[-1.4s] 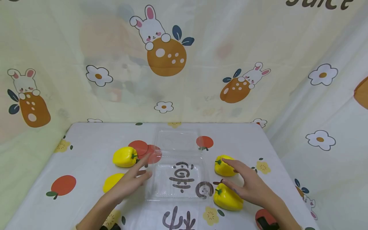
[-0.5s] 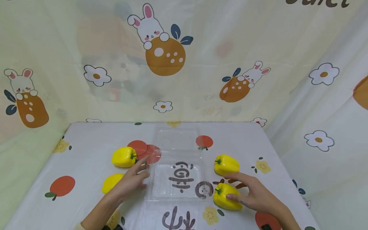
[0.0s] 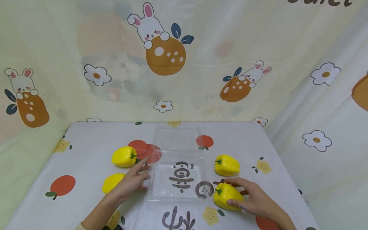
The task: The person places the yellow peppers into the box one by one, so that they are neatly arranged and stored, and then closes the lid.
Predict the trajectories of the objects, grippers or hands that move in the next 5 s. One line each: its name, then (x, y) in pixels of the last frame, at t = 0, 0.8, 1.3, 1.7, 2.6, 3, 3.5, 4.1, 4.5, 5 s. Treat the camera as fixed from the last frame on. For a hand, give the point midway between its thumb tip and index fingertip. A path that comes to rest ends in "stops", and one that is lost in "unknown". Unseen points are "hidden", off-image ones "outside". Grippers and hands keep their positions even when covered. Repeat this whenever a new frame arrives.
yellow bell pepper: (228, 197) (228, 196) (229, 194) (228, 190) (222, 180) (216, 178) (209, 178) (199, 179) (195, 183) (193, 187)
right hand: (229, 187) (228, 190) (228, 188) (228, 184) (224, 174) (218, 172) (211, 174) (201, 175) (195, 180) (194, 184)

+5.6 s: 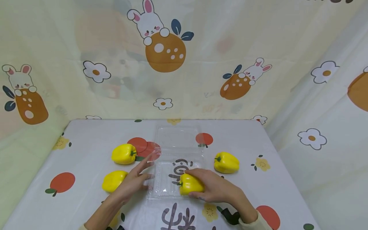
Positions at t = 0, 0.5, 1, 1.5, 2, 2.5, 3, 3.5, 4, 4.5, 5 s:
right hand: (193, 181) (193, 180) (200, 170) (219, 157) (225, 155) (227, 157) stops

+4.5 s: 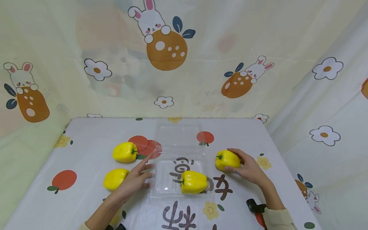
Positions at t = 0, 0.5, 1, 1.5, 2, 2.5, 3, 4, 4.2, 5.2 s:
yellow bell pepper: (228, 161) (227, 159) (228, 158) (223, 157) (219, 157) (216, 157) (213, 157) (206, 157) (204, 157) (197, 158)
right hand: (230, 157) (230, 155) (230, 154) (226, 154) (222, 154) (219, 154) (216, 154) (209, 155) (208, 154) (200, 155)

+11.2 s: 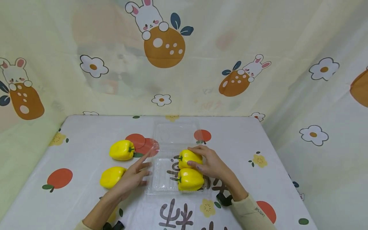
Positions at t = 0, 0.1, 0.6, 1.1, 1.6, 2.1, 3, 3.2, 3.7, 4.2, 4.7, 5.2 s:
left hand: (157, 159) (157, 159) (157, 159) (157, 159) (157, 159) (157, 159) (157, 160) (157, 160) (157, 159) (157, 160) (152, 156) (146, 153)
right hand: (193, 155) (193, 155) (193, 157) (193, 157) (193, 157) (194, 158) (206, 157) (207, 159) (208, 162) stops

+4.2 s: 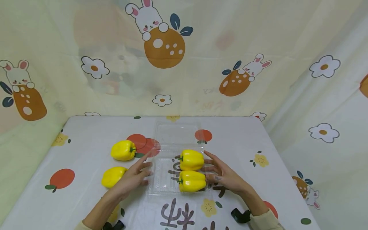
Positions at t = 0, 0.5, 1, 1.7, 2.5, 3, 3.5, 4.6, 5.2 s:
yellow bell pepper: (114, 176) (114, 176) (114, 176) (114, 176) (114, 176) (119, 178) (119, 178) (120, 177) (126, 175)
left hand: (158, 160) (153, 156) (147, 153) (140, 158) (129, 167) (128, 170) (127, 173) (128, 173) (132, 170)

